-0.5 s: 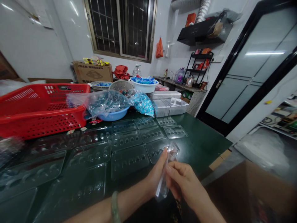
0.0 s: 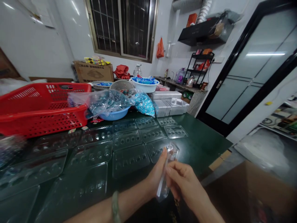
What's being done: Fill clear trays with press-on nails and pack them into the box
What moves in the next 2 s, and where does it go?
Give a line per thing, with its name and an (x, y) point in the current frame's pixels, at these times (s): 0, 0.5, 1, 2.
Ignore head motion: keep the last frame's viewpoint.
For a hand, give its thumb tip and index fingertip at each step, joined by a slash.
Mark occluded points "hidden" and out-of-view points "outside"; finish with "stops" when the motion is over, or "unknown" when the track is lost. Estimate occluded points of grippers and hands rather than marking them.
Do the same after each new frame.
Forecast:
stack of clear plastic trays: (167, 172) (168, 175) (142, 153) (140, 158)
clear plastic nail tray: hidden hidden (187, 151) (187, 144)
left hand: (165, 148)/(182, 160) (174, 155)/(175, 149) (147, 139)/(147, 133) (137, 142)/(145, 140)
right hand: (167, 165)/(168, 179) (174, 165)/(176, 173) (197, 161)/(195, 164) (200, 151)/(198, 154)

